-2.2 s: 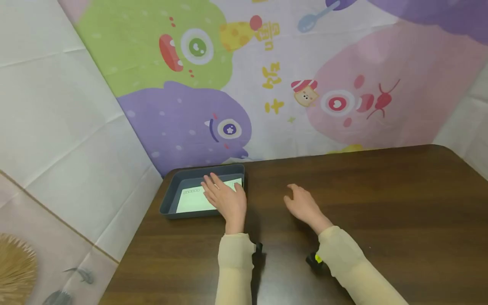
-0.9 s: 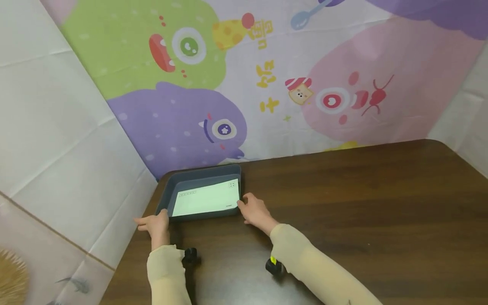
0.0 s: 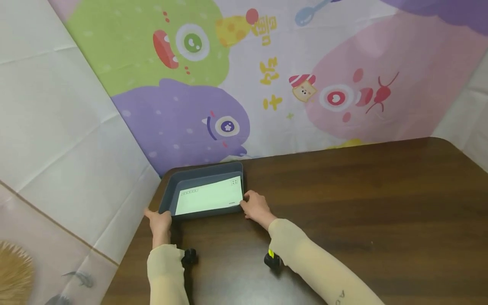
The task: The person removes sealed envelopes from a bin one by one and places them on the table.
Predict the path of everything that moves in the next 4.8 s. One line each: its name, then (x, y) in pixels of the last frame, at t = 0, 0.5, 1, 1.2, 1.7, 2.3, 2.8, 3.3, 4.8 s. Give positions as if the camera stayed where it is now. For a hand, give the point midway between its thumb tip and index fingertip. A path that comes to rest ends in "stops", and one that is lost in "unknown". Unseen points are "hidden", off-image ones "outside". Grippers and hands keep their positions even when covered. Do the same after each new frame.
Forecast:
dark gray plastic tray: (202, 191) (206, 193) (209, 198) (211, 199) (218, 204) (224, 210) (229, 215) (231, 223) (250, 237)
pale green envelope: (210, 197) (213, 200) (217, 204) (219, 205) (224, 211) (231, 218) (234, 223) (238, 231) (258, 246)
left hand: (158, 209) (165, 210) (168, 211) (169, 211) (175, 213) (182, 220) (185, 220) (190, 219) (207, 225)
right hand: (241, 197) (244, 197) (248, 200) (250, 203) (257, 209) (264, 212) (269, 219) (275, 228) (299, 244)

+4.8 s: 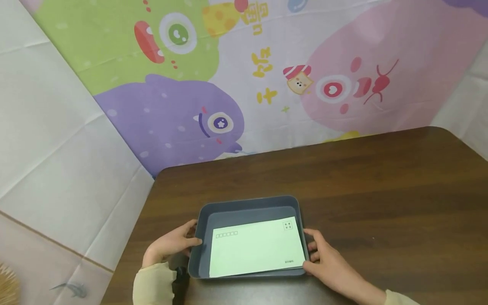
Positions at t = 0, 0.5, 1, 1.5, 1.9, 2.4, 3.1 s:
pale green envelope: (256, 247) (257, 248) (256, 248) (256, 246) (256, 237) (254, 224) (252, 204)
right hand: (298, 243) (293, 222) (277, 229) (278, 231) (277, 224) (276, 208) (277, 189)

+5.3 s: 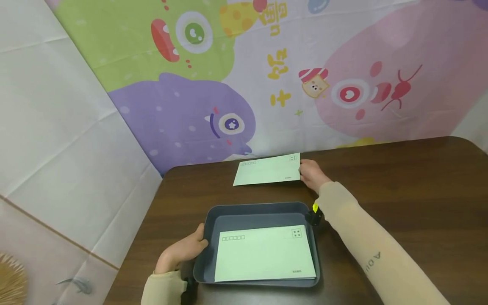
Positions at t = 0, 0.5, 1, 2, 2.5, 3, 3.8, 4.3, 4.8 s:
right hand: (296, 165) (292, 163) (290, 161) (295, 161) (293, 170) (287, 196) (284, 239) (287, 240) (285, 233)

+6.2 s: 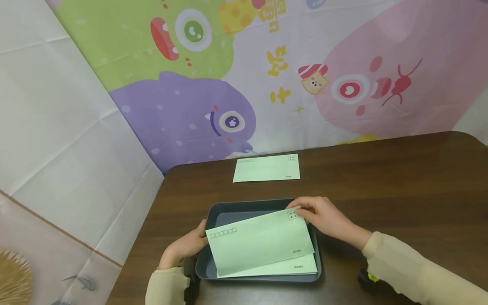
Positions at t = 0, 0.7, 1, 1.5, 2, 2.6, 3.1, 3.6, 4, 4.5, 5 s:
pale green envelope: (260, 241) (263, 205) (262, 189) (263, 178) (267, 176) (267, 186) (267, 190) stops
right hand: (286, 209) (294, 181) (292, 169) (292, 160) (293, 158) (290, 168) (289, 172) (289, 178) (291, 180) stops

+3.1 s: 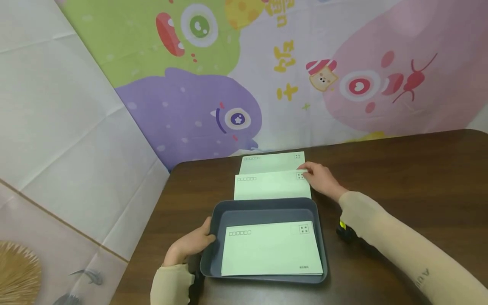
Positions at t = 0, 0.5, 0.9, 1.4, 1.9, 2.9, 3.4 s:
right hand: (295, 170) (295, 176) (297, 178) (298, 178) (300, 177) (288, 226) (293, 233)

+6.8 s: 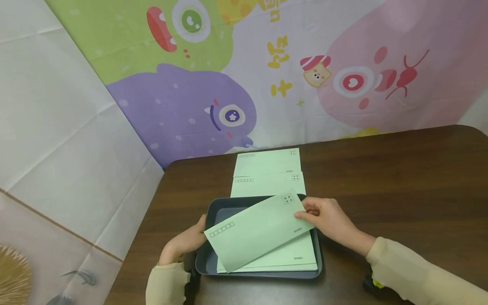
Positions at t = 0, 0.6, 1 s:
pale green envelope: (259, 230) (267, 227) (269, 221)
right hand: (291, 212) (293, 204) (297, 200)

